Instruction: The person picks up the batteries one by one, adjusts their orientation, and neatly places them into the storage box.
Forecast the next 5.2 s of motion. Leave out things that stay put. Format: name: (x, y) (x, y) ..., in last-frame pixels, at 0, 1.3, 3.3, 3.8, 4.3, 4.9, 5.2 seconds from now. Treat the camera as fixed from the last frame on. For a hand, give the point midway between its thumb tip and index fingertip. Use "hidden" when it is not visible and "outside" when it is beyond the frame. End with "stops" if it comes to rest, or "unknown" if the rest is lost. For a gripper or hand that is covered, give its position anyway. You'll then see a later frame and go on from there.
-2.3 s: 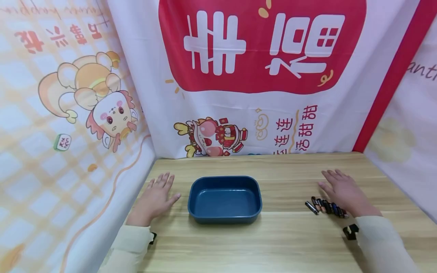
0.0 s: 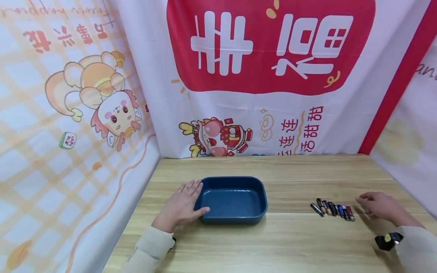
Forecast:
red battery: (350, 213) (350, 213) hidden (351, 210) (342, 200) (330, 193) (324, 190)

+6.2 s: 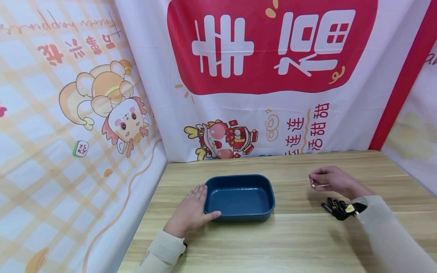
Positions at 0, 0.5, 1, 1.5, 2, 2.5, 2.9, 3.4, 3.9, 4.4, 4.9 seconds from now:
red battery: (312, 182) (303, 180) (284, 177) (272, 179) (261, 180) (252, 183) (246, 185) (239, 191) (234, 195) (226, 198) (219, 201)
right hand: (307, 176) (297, 175) (279, 171) (267, 174) (256, 174) (247, 178) (241, 181) (234, 184) (229, 188) (222, 192) (215, 195)

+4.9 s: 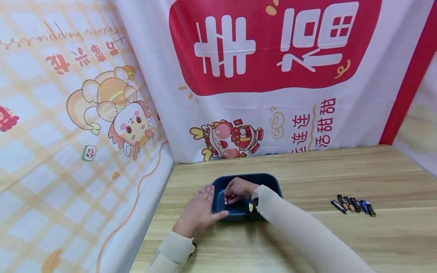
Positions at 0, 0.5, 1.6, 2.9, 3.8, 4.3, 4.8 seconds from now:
right hand: (222, 194) (219, 197) (218, 198) (233, 192) (253, 188) (266, 186) (282, 183)

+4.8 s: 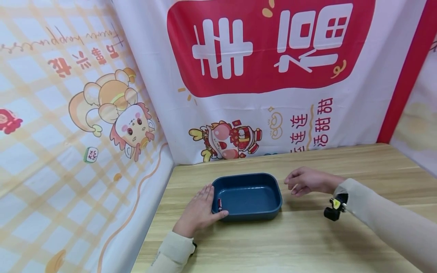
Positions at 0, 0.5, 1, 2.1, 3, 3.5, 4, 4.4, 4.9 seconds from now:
black battery with silver end: (369, 207) (369, 207) (369, 207) (369, 207) (369, 207) (369, 207) (370, 207) (365, 199) (346, 191)
right hand: (282, 182) (304, 181) (329, 187) (364, 199) (363, 204) (361, 203) (363, 202) (357, 194) (340, 186)

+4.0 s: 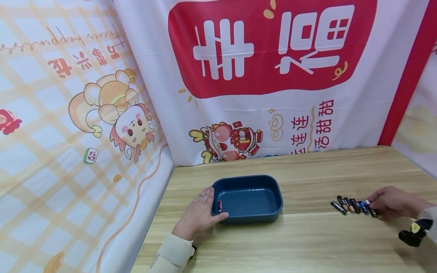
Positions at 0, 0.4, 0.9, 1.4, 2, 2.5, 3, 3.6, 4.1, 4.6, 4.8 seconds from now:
black battery with silver end: (371, 209) (367, 202) (348, 193) (331, 189) (312, 187) (294, 185) (281, 185) (270, 184) (259, 187) (250, 189) (246, 190)
right hand: (365, 205) (358, 197) (342, 188) (324, 185) (307, 184) (289, 181) (276, 181) (266, 179) (254, 182) (244, 185) (241, 185)

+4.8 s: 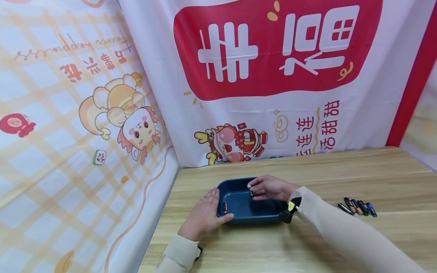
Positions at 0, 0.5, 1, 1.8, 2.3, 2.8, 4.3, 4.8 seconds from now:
black battery with silver end: (251, 191) (245, 194) (241, 197) (234, 202) (231, 204) (229, 205) stops
right hand: (246, 186) (240, 190) (236, 191) (229, 197) (227, 200) (226, 202) (238, 197) (252, 188)

